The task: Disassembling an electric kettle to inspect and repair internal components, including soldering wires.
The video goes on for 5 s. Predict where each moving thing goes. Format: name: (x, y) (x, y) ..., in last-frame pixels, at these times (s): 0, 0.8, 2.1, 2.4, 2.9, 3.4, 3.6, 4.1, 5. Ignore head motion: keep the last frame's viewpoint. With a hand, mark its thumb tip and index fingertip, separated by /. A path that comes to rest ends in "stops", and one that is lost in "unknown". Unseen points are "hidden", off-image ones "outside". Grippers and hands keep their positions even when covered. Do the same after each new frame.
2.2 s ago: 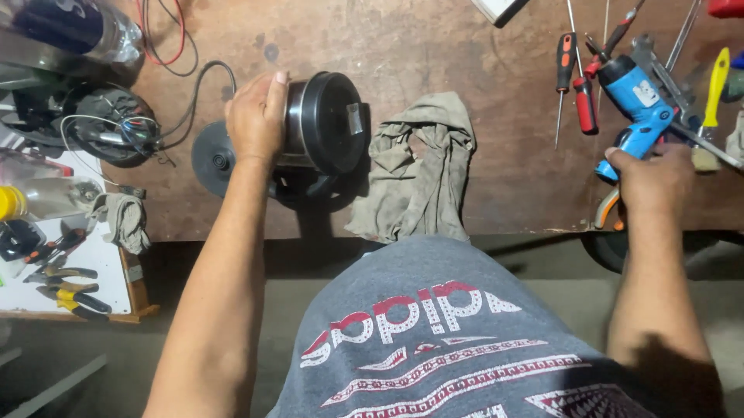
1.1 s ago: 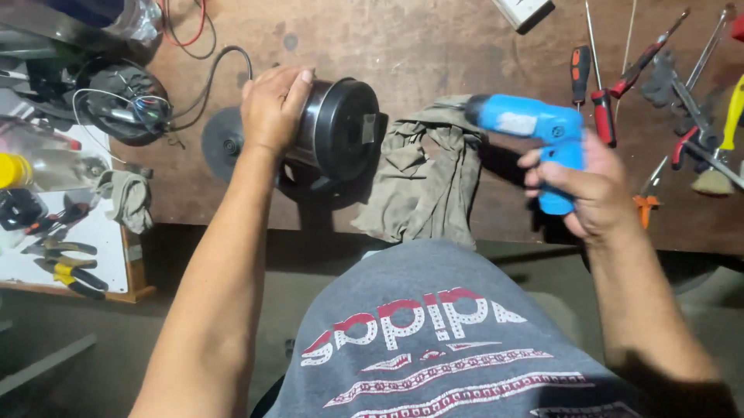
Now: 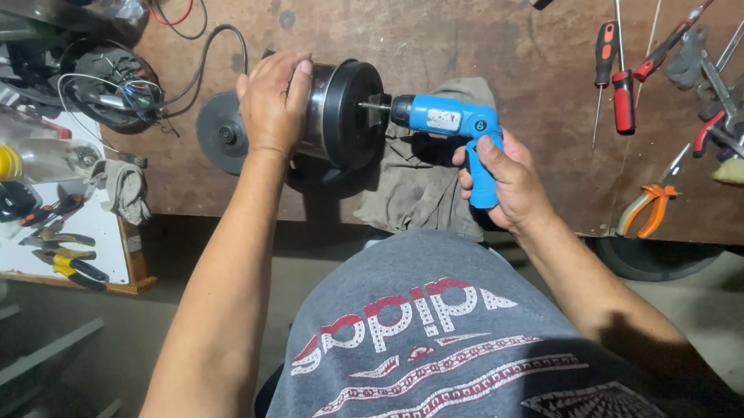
stainless steel kettle body: (312, 113) (313, 112) (312, 104) (314, 106) (311, 100) (307, 96) (308, 96) (308, 96) (308, 102)
black round kettle bottom cover: (355, 115) (356, 113) (354, 106) (355, 108) (354, 100) (352, 93) (352, 92) (354, 92) (351, 97)
blue cordless screwdriver: (455, 118) (452, 118) (453, 110) (455, 102) (455, 101) (453, 89) (453, 87) (463, 78) (456, 92)
left hand: (305, 64)/(312, 59) (308, 64)/(314, 57) (302, 61)/(309, 55) (307, 58)/(312, 52) (299, 52)/(308, 50) (289, 47)/(304, 60) (289, 47)/(305, 64) (290, 49)/(299, 45) (288, 55)/(298, 49)
right hand: (481, 139)/(466, 131) (473, 144)/(471, 110) (457, 121)/(461, 95) (456, 118)/(462, 84) (455, 116)/(463, 83) (457, 101)/(463, 71) (455, 103)/(462, 67) (464, 92)/(478, 60) (462, 106)/(467, 76)

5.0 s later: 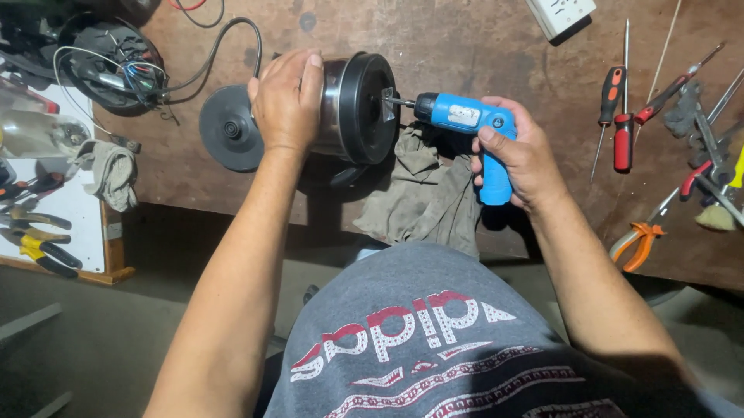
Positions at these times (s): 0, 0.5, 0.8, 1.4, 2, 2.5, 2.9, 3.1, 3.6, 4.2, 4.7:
blue cordless screwdriver: (473, 116) (475, 110) (475, 111) (475, 114) (475, 112) (482, 124) (469, 142) stops
right hand: (479, 130)/(484, 102) (476, 127)/(483, 95) (476, 129)/(483, 96) (477, 130)/(484, 99) (478, 128)/(485, 96) (491, 139)/(496, 109) (479, 156)/(481, 125) (479, 157)/(482, 125) (472, 154)/(477, 124) stops

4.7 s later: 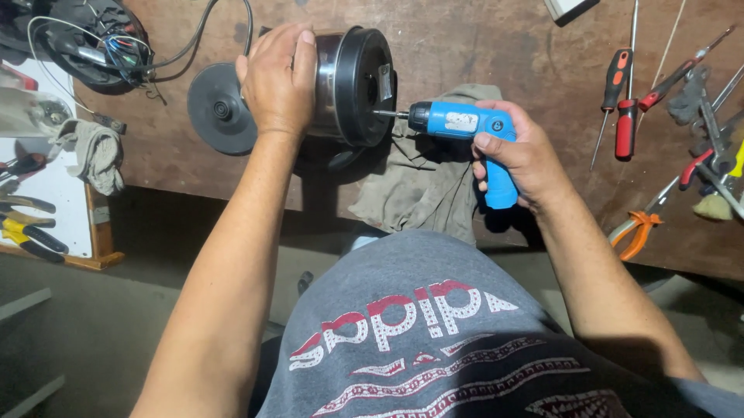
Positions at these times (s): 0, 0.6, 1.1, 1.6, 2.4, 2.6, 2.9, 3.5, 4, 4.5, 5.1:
stainless steel kettle body: (320, 86) (320, 84) (330, 83) (328, 83) (298, 83) (302, 86) (294, 84) (261, 84) (267, 87) (282, 79) (287, 65)
black round kettle bottom cover: (365, 87) (365, 86) (406, 85) (419, 95) (446, 41) stops
blue cordless screwdriver: (471, 122) (472, 119) (511, 78) (510, 79) (473, 63) stops
left hand: (304, 37)/(314, 29) (303, 36)/(314, 27) (302, 35)/(312, 27) (299, 38)/(307, 27) (262, 10)/(291, 36) (279, 9)/(299, 21) outside/(275, 10) (190, 9)/(244, 13) (186, 21)/(231, 17) (214, 45)/(232, 8) (234, 40)/(245, 4)
right hand: (474, 138)/(479, 106) (478, 135)/(480, 104) (516, 90)/(526, 70) (508, 102)/(529, 63) (468, 56)/(510, 17) (381, 122)/(398, 92) (352, 125)/(365, 86) (321, 119)/(330, 66) (334, 120)/(342, 70) (350, 105)/(357, 62) (374, 90)/(371, 89)

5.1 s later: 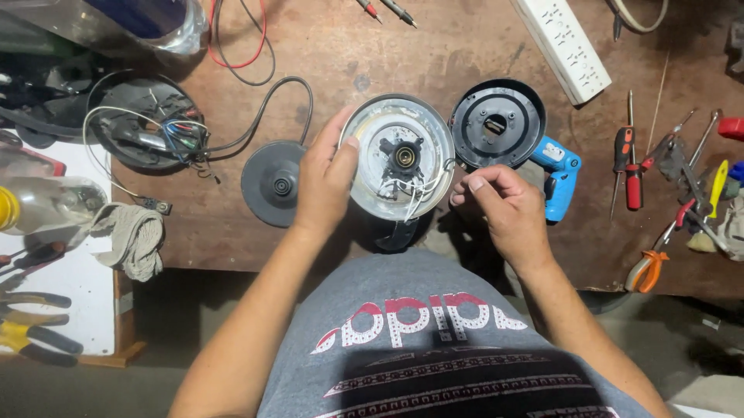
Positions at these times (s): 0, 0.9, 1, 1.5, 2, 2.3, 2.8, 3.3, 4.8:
stainless steel kettle body: (398, 159) (345, 154) (341, 156) (317, 170) (305, 176) (311, 173) (309, 173) (310, 172) (293, 173)
black round kettle bottom cover: (498, 123) (498, 123) (496, 123) (448, 66) (430, 57) stops
grey-beige cloth: (471, 238) (471, 238) (471, 238) (471, 238) (471, 238) (471, 238) (471, 238) (471, 238) (494, 207)
small silver screw: hidden hidden hidden hidden (480, 117) (480, 117) (477, 117) (461, 32) hidden
left hand: (354, 141)/(355, 107) (303, 147)/(296, 116) (300, 152)/(294, 118) (264, 173)/(272, 144) (256, 177)/(255, 152) (263, 171)/(261, 146) (261, 170)/(259, 147) (255, 171)/(263, 147) (233, 174)/(236, 155)
right hand: (469, 176)/(464, 174) (498, 179)/(500, 175) (519, 159)/(522, 161) (485, 84)/(483, 86) (504, 144)/(512, 130) (490, 133)/(496, 125) (476, 121)/(486, 121) (479, 31)/(484, 27) (524, 209)/(516, 194)

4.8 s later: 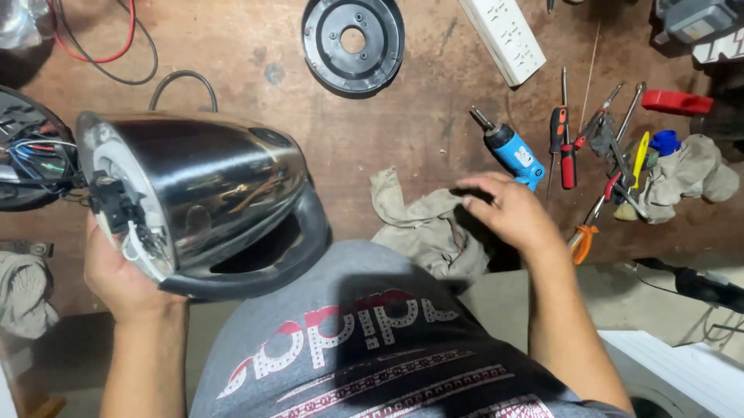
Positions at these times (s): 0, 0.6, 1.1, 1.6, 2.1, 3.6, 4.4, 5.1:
stainless steel kettle body: (198, 197) (238, 192) (301, 186) (370, 170) (315, 211) (355, 180) (356, 179) (349, 174)
left hand: (112, 213)/(113, 186) (163, 199)/(153, 165) (237, 199)/(222, 159) (324, 203)/(293, 150) (275, 243)/(237, 193) outside outside outside
right hand: (465, 203)/(457, 186) (409, 55)/(416, 45) (403, 205)/(391, 177) (409, 214)/(391, 193) (386, 225)/(389, 154) (380, 139)/(393, 120) (386, 141)/(392, 115) (376, 133)/(386, 112)

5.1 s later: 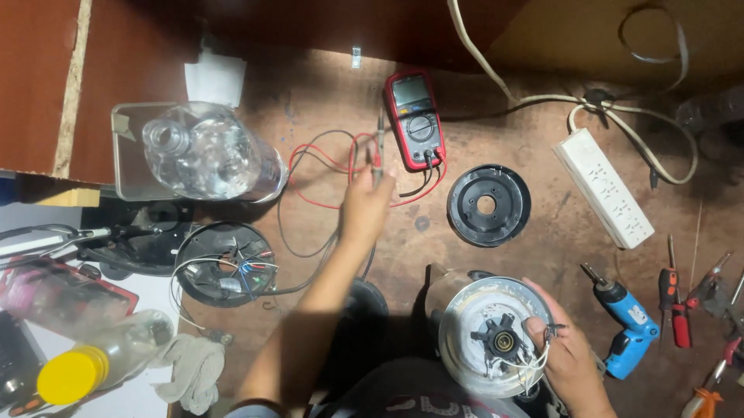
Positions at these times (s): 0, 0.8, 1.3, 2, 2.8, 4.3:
stainless steel kettle body: (494, 334) (462, 331) (465, 322) (466, 330) (495, 335) (532, 375)
red multimeter: (415, 118) (406, 119) (405, 117) (406, 122) (417, 121) (464, 181)
red-tipped test probe: (377, 165) (433, 301) (436, 292) (436, 302) (470, 313) (472, 374)
black-tipped test probe: (380, 139) (467, 273) (468, 261) (468, 271) (488, 272) (502, 252)
left hand: (389, 175)/(392, 182) (451, 302)/(447, 262) (448, 286)/(447, 254) (444, 287)/(445, 265) (466, 305)/(464, 270) (479, 329)/(451, 291)
right hand: (530, 312)/(522, 280) (420, 136)/(419, 123) (422, 125)/(427, 119) (417, 126)/(422, 119) (414, 123)/(426, 124) (522, 278)/(519, 276)

